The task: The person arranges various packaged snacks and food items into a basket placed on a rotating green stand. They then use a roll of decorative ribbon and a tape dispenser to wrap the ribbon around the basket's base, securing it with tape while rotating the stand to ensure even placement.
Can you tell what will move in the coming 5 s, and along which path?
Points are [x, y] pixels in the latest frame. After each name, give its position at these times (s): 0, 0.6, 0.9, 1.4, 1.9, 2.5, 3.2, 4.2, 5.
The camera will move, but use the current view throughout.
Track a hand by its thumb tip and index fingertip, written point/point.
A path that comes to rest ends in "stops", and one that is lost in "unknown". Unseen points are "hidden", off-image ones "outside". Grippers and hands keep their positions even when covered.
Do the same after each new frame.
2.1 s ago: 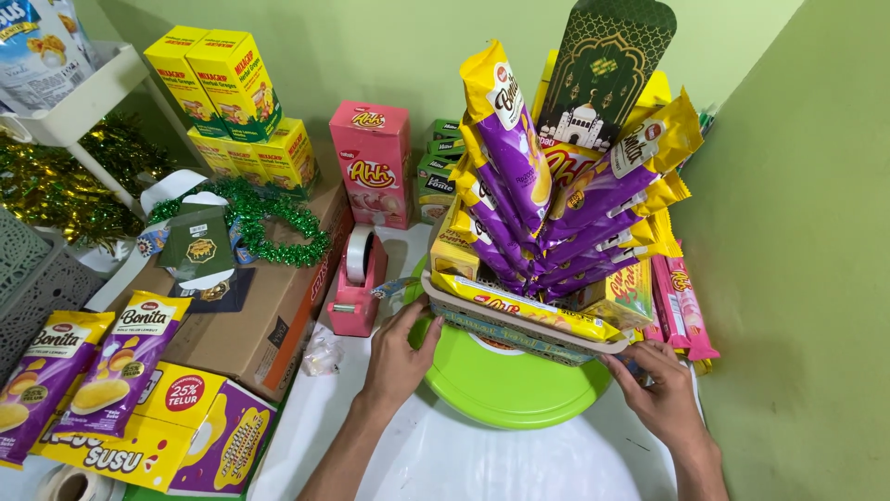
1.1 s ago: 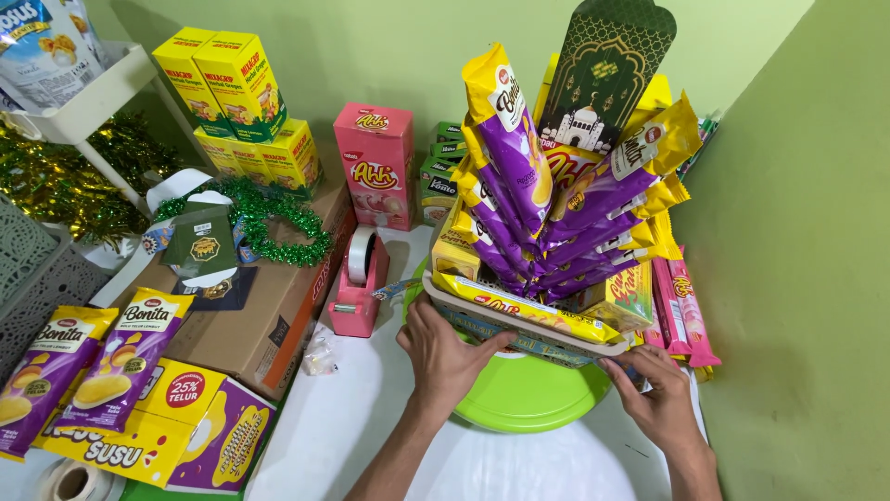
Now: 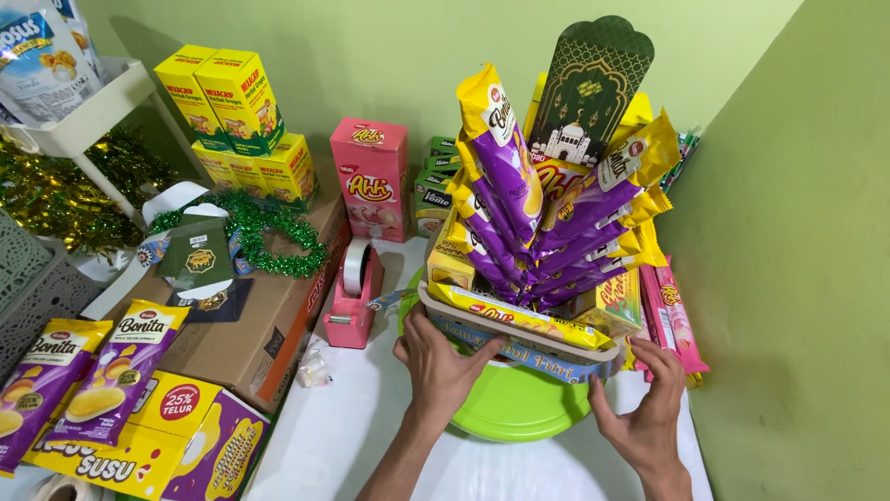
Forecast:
right hand: [595, 381]/[638, 345] [548, 364]/[629, 355] [518, 352]/[636, 337] [521, 345]/[592, 338] [512, 342]/[594, 339] [522, 341]/[593, 339] [522, 339]/[595, 333] [522, 342]/[591, 340] [520, 338]/[588, 343]

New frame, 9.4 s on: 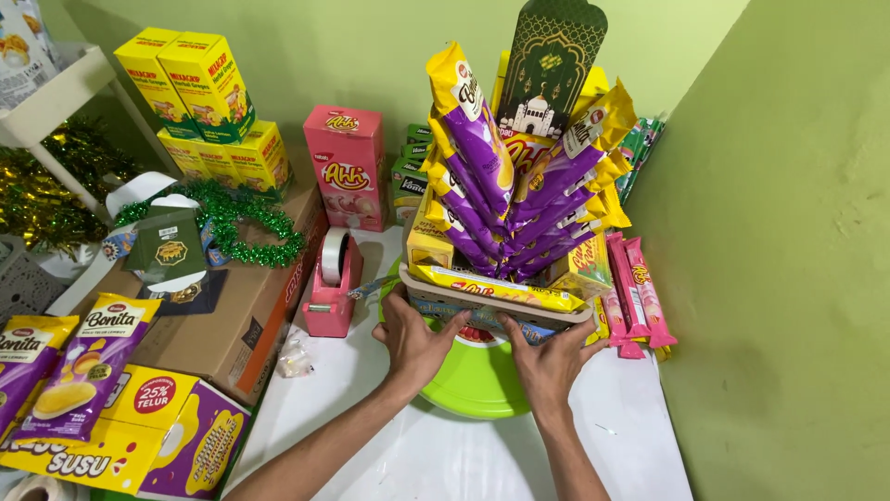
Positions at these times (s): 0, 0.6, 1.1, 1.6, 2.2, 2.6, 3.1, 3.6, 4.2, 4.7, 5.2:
basket filled with packaged snacks: [506, 259] [509, 260] [505, 260] [505, 260] [506, 260] [507, 260] [509, 262] [513, 256] [534, 261] stops
round green rotating stand: [483, 363] [483, 363] [483, 363] [483, 363] [483, 363] [483, 363] [483, 363] [477, 355] [458, 341] stops
blue patterned ribbon: [484, 321] [484, 321] [484, 320] [481, 321] [481, 319] [483, 321] [484, 323] [479, 315] [499, 367] stops
left hand: [466, 317]/[409, 290] [468, 316]/[413, 289] [466, 315]/[409, 287] [465, 316]/[409, 289] [469, 318]/[409, 293] [469, 322]/[410, 299] [452, 329]/[399, 291] [409, 322]/[368, 283] [421, 339]/[396, 295] [443, 383]/[442, 358] [547, 466]/[535, 432]
right hand: [500, 319]/[570, 315] [502, 322]/[575, 308] [506, 317]/[570, 309] [503, 315]/[572, 307] [491, 318]/[580, 303] [494, 320]/[579, 310] [520, 344]/[583, 302] [526, 369]/[579, 316] [528, 403]/[567, 350] [573, 405]/[574, 406] [578, 416]/[577, 421]

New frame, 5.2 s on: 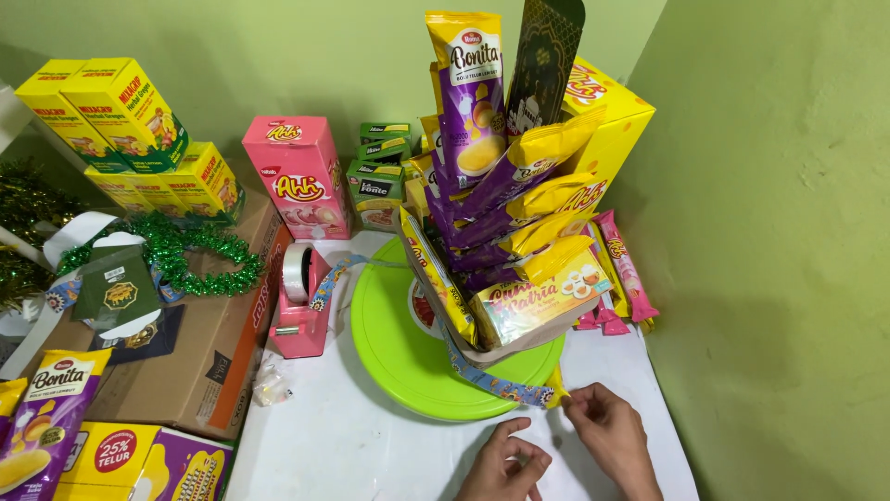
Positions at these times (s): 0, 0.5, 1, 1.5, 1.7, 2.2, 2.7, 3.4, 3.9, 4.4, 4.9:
blue patterned ribbon: [480, 377] [472, 382] [471, 383] [471, 383] [471, 389] [476, 386] [476, 382] [477, 375] [475, 371] [474, 366] [456, 364]
long yellow wafer packet: [555, 384] [555, 384] [560, 391] [594, 388] [616, 386] [614, 263] [604, 264] [610, 278] stops
left hand: [543, 464]/[528, 427] [553, 424]/[551, 413] [553, 427]/[555, 429] [557, 438]/[563, 436] [555, 440]/[562, 434] [559, 444]/[567, 435] [561, 439]/[575, 431] [531, 444]/[543, 418] [476, 394]/[434, 343] [479, 384]/[434, 332] [519, 418]/[523, 376]
right hand: [569, 408]/[568, 411] [562, 430]/[561, 433] [563, 392]/[567, 377] [604, 411]/[601, 387] [636, 413]/[629, 391] [615, 298]/[627, 277] [601, 300]/[625, 278] [542, 403]/[540, 401] [556, 367]/[553, 357] [555, 349]/[559, 344] [541, 380]/[548, 374]

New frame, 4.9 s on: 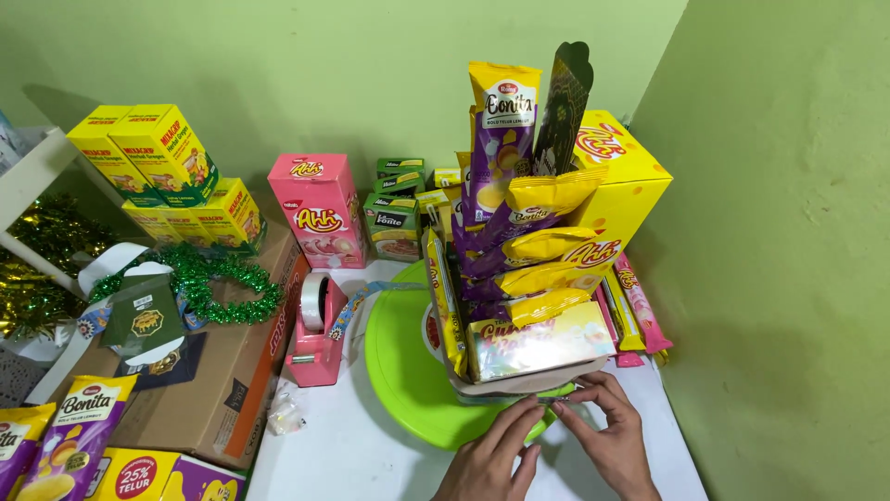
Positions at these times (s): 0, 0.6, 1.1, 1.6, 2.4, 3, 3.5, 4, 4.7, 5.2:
blue patterned ribbon: [473, 398] [465, 397] [459, 398] [454, 397] [452, 399] [451, 400] [452, 396] [452, 398] [459, 405] [445, 354]
left hand: [535, 454]/[538, 410] [527, 410]/[529, 393] [526, 410]/[526, 401] [517, 411]/[526, 400] [519, 408]/[531, 392] [515, 409]/[530, 395] [515, 404]/[525, 394] [522, 405]/[531, 390] [537, 412]/[530, 409] outside/[519, 485]
right hand: [556, 414]/[564, 408] [552, 405]/[573, 401] [553, 408]/[564, 377] [570, 406]/[565, 393] [548, 404]/[550, 382] [562, 396]/[555, 389] [576, 386]/[564, 373] [555, 426]/[570, 386] [554, 428]/[590, 381] [583, 406]/[624, 373]

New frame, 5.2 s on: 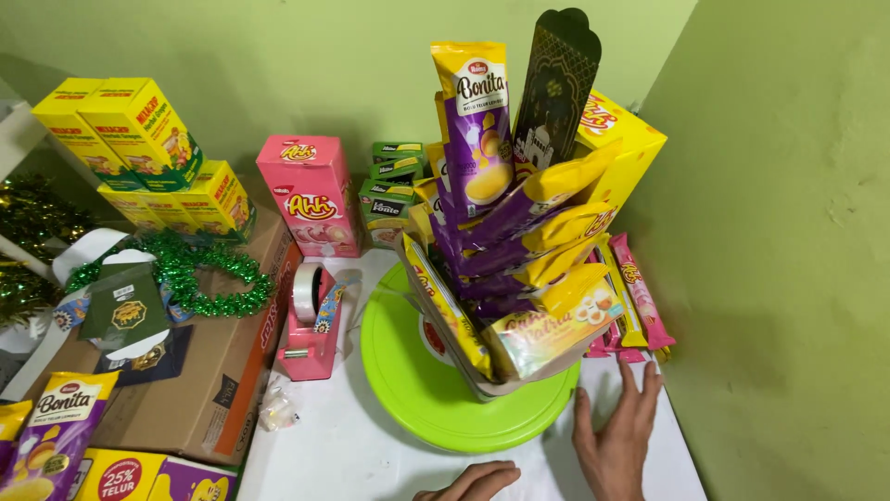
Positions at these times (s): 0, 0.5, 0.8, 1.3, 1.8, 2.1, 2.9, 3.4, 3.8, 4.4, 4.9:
basket filled with packaged snacks: [508, 289] [498, 279] [494, 282] [497, 280] [495, 281] [496, 280] [476, 290] [468, 290] [459, 295] [478, 301] [475, 308]
round green rotating stand: [452, 387] [470, 391] [474, 393] [480, 394] [482, 395] [485, 398] [492, 398] [492, 394] [484, 412] [484, 421] [475, 428]
blue patterned ribbon: [328, 309] [328, 309] [328, 309] [437, 358] [431, 377] [439, 390] [423, 417] [419, 417] [445, 411] [430, 415] [424, 425]
left hand: [495, 496]/[513, 479] [371, 435]/[368, 409] [330, 407]/[321, 379] [324, 351]/[311, 325] [326, 362]/[323, 355] [327, 385]/[331, 378] [331, 464]/[330, 466] [324, 449]/[334, 440] [389, 416]/[391, 407] [416, 424]/[399, 428] [442, 430]/[413, 432]
right hand: [579, 399]/[622, 366] [520, 452]/[518, 430] [501, 453]/[501, 423] [529, 443]/[523, 419] [532, 440]/[526, 416] [560, 429]/[549, 402] [546, 413]/[550, 380] [509, 467]/[518, 424] [550, 413]/[556, 383] [560, 392]/[563, 357] [506, 455]/[505, 412]

